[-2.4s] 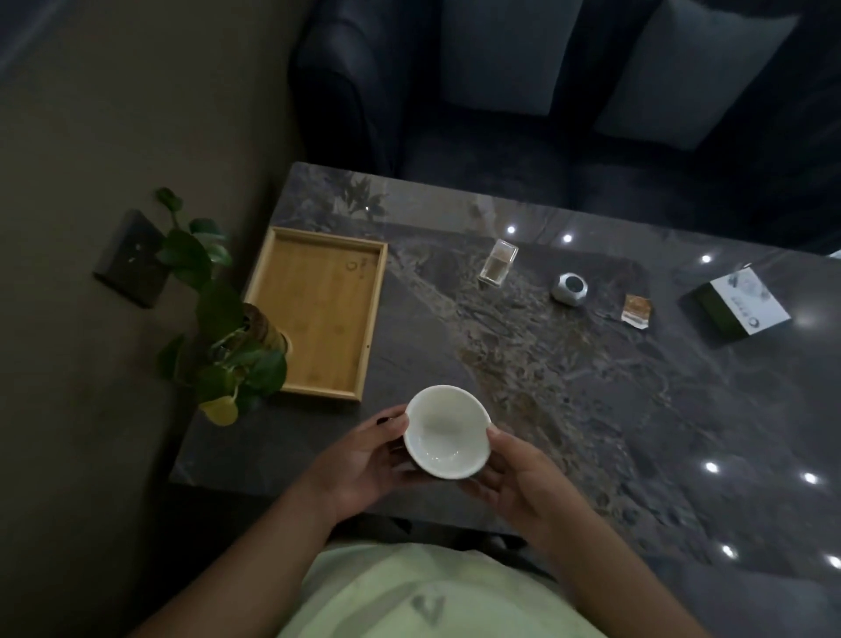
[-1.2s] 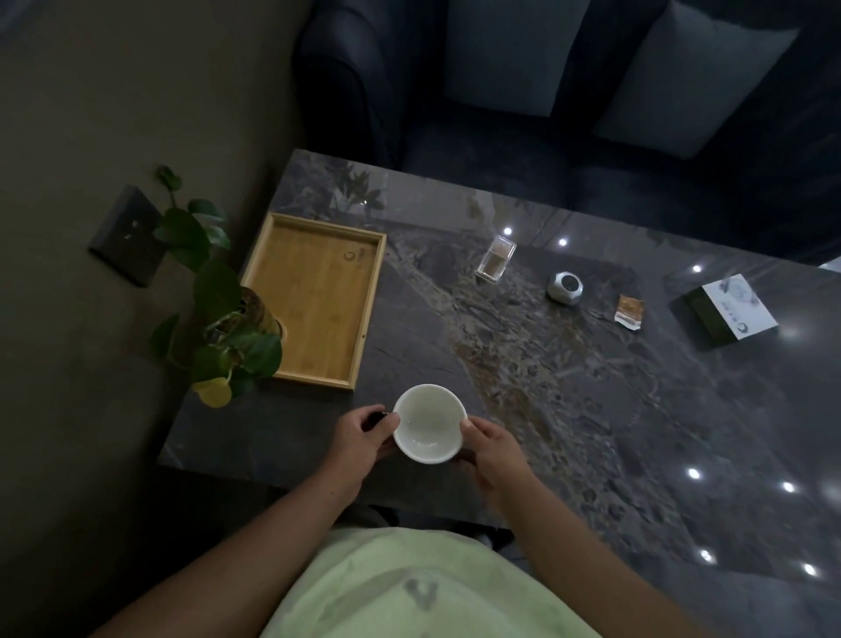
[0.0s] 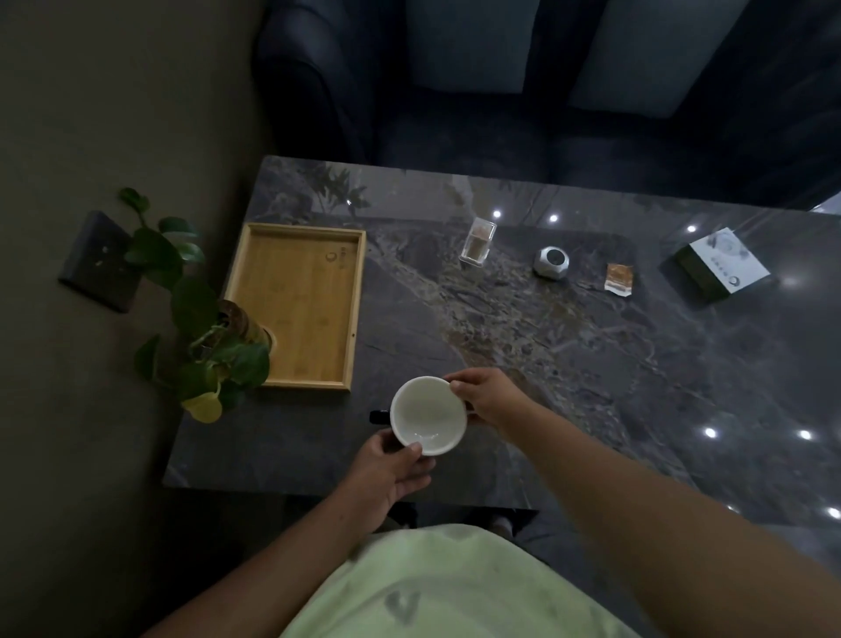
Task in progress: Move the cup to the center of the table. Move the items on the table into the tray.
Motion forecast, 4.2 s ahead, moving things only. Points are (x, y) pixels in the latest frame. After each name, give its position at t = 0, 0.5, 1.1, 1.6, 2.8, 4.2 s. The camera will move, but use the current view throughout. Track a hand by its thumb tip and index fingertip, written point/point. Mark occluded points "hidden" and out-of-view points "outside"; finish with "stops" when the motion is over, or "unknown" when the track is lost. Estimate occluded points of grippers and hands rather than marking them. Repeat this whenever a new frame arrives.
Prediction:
left hand: (421, 450)/(411, 435) (420, 446)/(408, 434) (379, 443)/(363, 420) (445, 362)/(434, 316) (492, 281)/(466, 247) (495, 264)/(466, 254)
right hand: (452, 385)/(442, 385) (455, 387)/(443, 389) (458, 380)/(461, 371) (487, 360)/(497, 333) (628, 327)/(641, 313) (699, 296)/(760, 265)

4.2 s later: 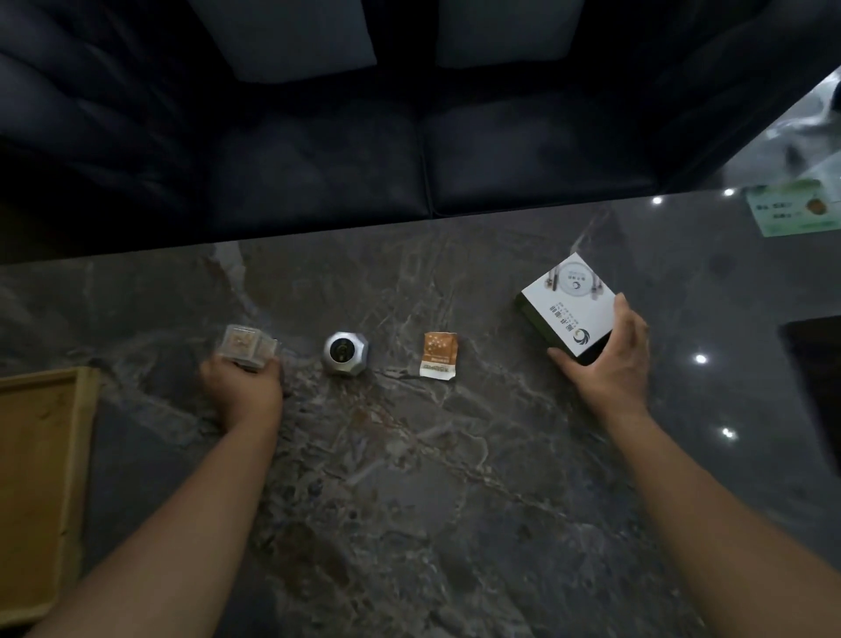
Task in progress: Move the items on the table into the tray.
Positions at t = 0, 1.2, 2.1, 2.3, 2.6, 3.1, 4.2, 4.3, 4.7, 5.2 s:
clear toothpick holder: (247, 349) (14, 525) outside outside outside outside outside outside outside outside
white and green tissue box: (569, 308) (394, 407) (132, 524) (133, 487) (123, 486) (89, 481) (88, 432) (78, 431) (79, 426) (89, 426)
left hand: (279, 361)/(239, 356) (87, 525)/(57, 529) outside outside outside outside outside outside outside outside
right hand: (549, 351)/(621, 297) (359, 515)/(452, 410) outside/(102, 565) (77, 627)/(70, 526) (76, 617)/(77, 509) (28, 585)/(24, 485) (6, 473)/(16, 405) (4, 465)/outside outside outside

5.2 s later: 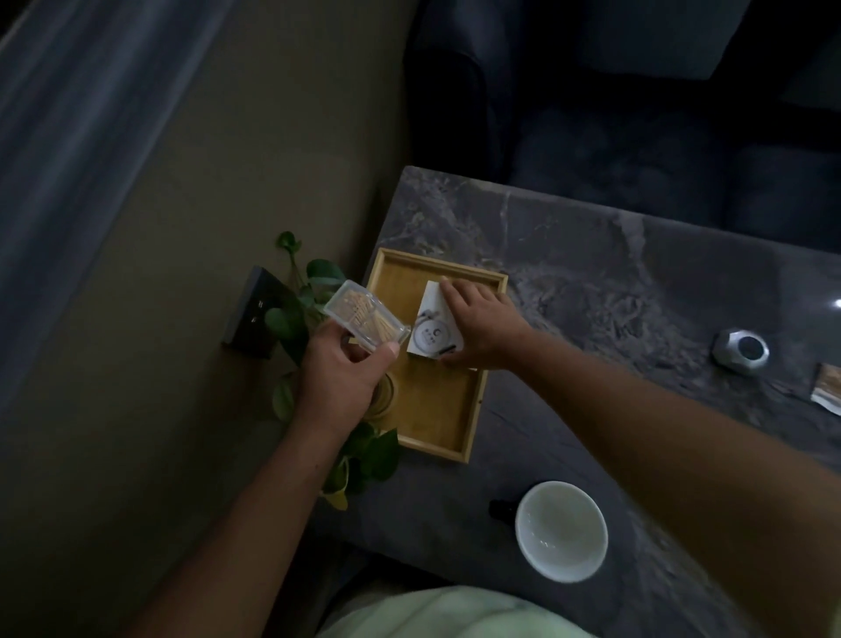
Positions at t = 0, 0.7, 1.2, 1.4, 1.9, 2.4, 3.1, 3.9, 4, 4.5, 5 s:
clear toothpick holder: (367, 317) (381, 325) (388, 331) (396, 336) (455, 347) (493, 352) (468, 298) (443, 302) (442, 302) (427, 280) (400, 266)
white and green tissue box: (444, 324) (442, 358) (432, 404) (432, 407) (439, 400) stops
left hand: (392, 344)/(373, 315) (407, 350)/(386, 317) (412, 359)/(392, 326) (422, 362)/(401, 329) (476, 376)/(465, 342) (492, 383)/(483, 328) (477, 398)/(451, 352) (474, 406)/(449, 362) stops
right hand: (439, 361)/(445, 275) (447, 400)/(446, 311) (433, 445)/(435, 352) (432, 443)/(434, 353) (488, 362)/(476, 309) (489, 384)/(477, 331) (465, 325)/(470, 297) (448, 322)/(455, 289) (451, 322)/(461, 283) (435, 297)/(439, 276) (411, 284)/(415, 261)

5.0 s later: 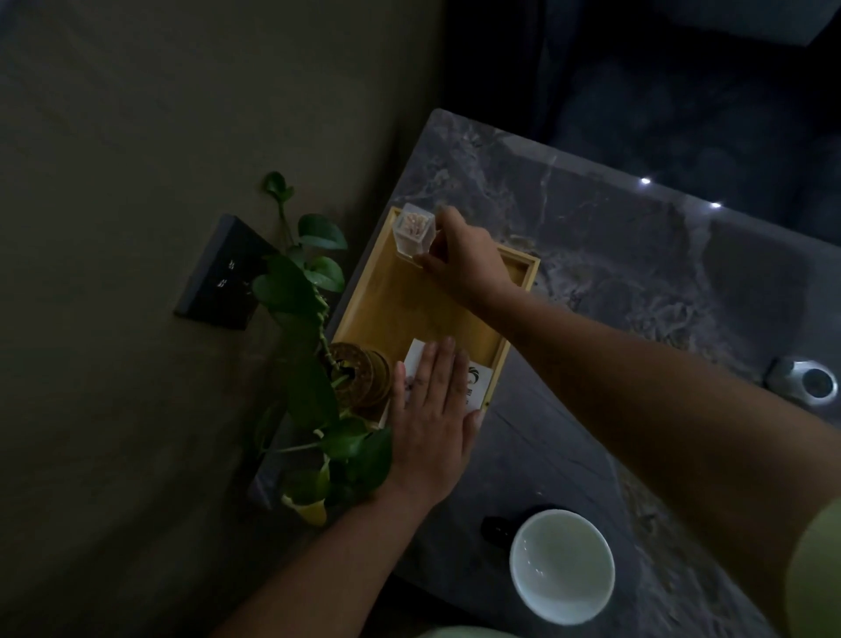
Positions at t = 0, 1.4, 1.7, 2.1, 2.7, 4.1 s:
left hand: (476, 405)/(457, 352) (498, 382)/(481, 330) (552, 420)/(538, 353) (573, 447)/(572, 371) (687, 485)/(691, 417) (805, 414)/(799, 355)
right hand: (424, 254)/(431, 227) (544, 351)/(563, 305) (602, 414)/(622, 361) (662, 477)/(689, 413) (790, 555)/(813, 526) outside

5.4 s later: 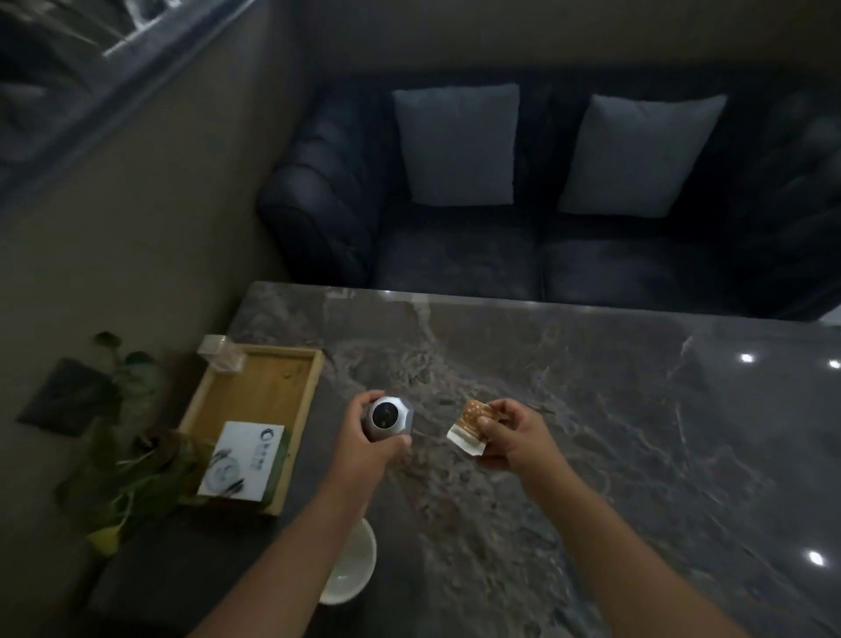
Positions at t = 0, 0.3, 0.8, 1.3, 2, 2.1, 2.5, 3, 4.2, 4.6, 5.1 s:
round silver call button: (388, 418) (265, 470) (162, 478) (203, 446) (197, 430) (198, 430) (200, 424) (207, 407) (245, 363) (280, 363) (284, 368)
small orange and white packet: (472, 428) (358, 455) (258, 444) (270, 384) (250, 370) stops
left hand: (406, 447)/(390, 401) (292, 494)/(267, 447) (184, 500)/(167, 452) (222, 467)/(201, 422) (218, 449)/(198, 408) (220, 447)/(201, 407) (220, 440)/(202, 402) (231, 425)/(206, 385) (226, 424)/(221, 385) (258, 467)/(265, 423) (268, 487)/(266, 434)
right hand: (479, 423)/(478, 420) (365, 455)/(359, 448) (263, 439)/(263, 431) (270, 378)/(279, 379) (254, 363)/(261, 356) (256, 364)/(263, 354) (251, 351)/(260, 349) (179, 411)/(201, 366) (239, 379)/(252, 356) (276, 378)/(286, 351) (282, 381)/(292, 356)

